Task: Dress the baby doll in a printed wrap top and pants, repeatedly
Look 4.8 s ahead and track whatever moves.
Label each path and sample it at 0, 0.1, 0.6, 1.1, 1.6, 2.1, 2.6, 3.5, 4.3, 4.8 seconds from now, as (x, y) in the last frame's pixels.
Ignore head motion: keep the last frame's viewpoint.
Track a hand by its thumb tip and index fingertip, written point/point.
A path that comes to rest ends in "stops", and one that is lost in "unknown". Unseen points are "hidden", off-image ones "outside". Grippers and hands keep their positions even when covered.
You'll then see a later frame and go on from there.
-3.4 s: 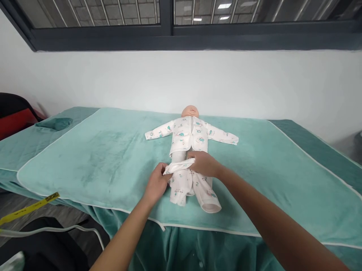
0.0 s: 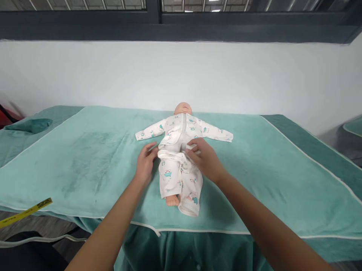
white printed baby pants: (180, 178) (180, 178) (180, 178) (181, 179) (180, 180) (182, 172) (185, 163) (185, 155) (186, 153) (184, 148)
left hand: (161, 151)/(158, 144) (168, 148)/(164, 140) (143, 137)/(143, 142) (163, 154)/(164, 155) (169, 162)/(172, 159) (164, 142)/(169, 138) (170, 132)/(174, 129) (171, 118)/(172, 120) (170, 132)/(171, 134) (171, 125)/(174, 127)
right hand: (188, 151)/(189, 147) (191, 147)/(195, 144) (225, 145)/(227, 148) (198, 161)/(198, 162) (193, 170)/(190, 166) (202, 153)/(196, 153) (203, 138)/(196, 137) (195, 121)/(193, 123) (198, 134)/(194, 135) (195, 131)/(190, 125)

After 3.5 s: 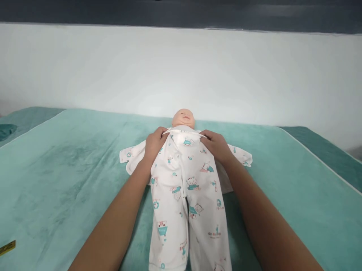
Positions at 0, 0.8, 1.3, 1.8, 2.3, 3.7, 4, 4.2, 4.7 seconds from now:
white printed baby pants: (187, 192) (187, 192) (185, 185) (184, 184) (185, 184) (191, 184) (185, 184) stops
baby doll: (184, 157) (185, 155) (184, 152) (184, 150) stops
left hand: (168, 134)/(169, 135) (165, 155)/(167, 157) (167, 146)/(172, 146) (165, 146)/(170, 148) (164, 144)/(170, 145) (166, 145)/(163, 148) unknown
right hand: (202, 139)/(197, 141) (205, 159)/(200, 160) (201, 156)/(193, 145) (206, 150)/(202, 150) (208, 154)/(206, 154) (198, 149)/(195, 148) (200, 154)/(194, 151) (203, 152)/(198, 147) (205, 140)/(199, 136)

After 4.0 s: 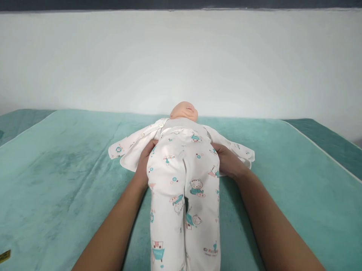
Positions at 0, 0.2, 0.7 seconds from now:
right hand: (201, 158)/(194, 154) (204, 155)/(198, 149) (206, 142)/(199, 137)

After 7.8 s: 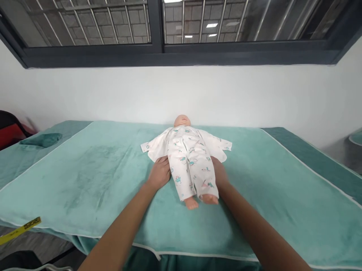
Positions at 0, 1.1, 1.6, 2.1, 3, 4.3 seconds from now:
white printed baby pants: (191, 166) (191, 167) (191, 167) (191, 167) (191, 167) (185, 185)
left hand: (171, 168)/(177, 165) (158, 152)/(154, 152) (160, 137)/(161, 139) (188, 150)/(184, 155) (186, 218)/(187, 195) (171, 219)/(179, 212)
right hand: (200, 170)/(199, 167) (201, 137)/(197, 136) (191, 153)/(190, 158) (180, 126)/(181, 123) (212, 202)/(202, 191) (180, 213)/(174, 208)

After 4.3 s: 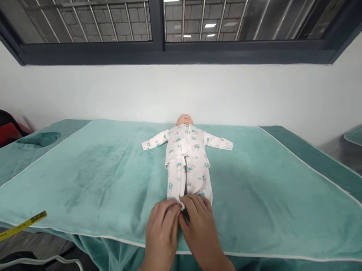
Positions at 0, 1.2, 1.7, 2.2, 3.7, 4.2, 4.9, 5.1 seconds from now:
left hand: (175, 215)/(183, 208) (173, 187)/(175, 177) (185, 153)/(186, 154) (178, 139)/(181, 140) (185, 124)/(185, 126) (185, 123)/(186, 125) (183, 126)/(183, 125) (183, 126)/(183, 125)
right hand: (183, 210)/(177, 205) (207, 209)/(207, 213) (192, 154)/(192, 155) (193, 133)/(195, 136) (188, 123)/(187, 127) stops

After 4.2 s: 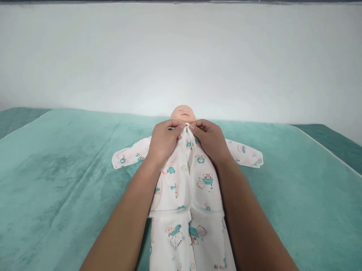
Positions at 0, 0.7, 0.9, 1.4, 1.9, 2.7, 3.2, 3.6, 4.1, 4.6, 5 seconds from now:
left hand: (184, 128)/(186, 130) (182, 131)/(182, 130) (181, 132)/(182, 130) (183, 130)/(184, 129) (184, 128)/(185, 129) (182, 138)/(181, 125) (183, 136)/(186, 130) (181, 139)/(182, 130) (182, 138)/(186, 135) (184, 135)/(186, 139) (184, 134)/(186, 139)
right hand: (191, 128)/(188, 131) (191, 130)/(191, 133) (191, 131)/(190, 134) (188, 132)/(186, 133) (188, 135)/(181, 136) (189, 137)/(187, 131) (189, 136)/(187, 138) (189, 138)/(186, 141) (191, 138)/(189, 138) stops

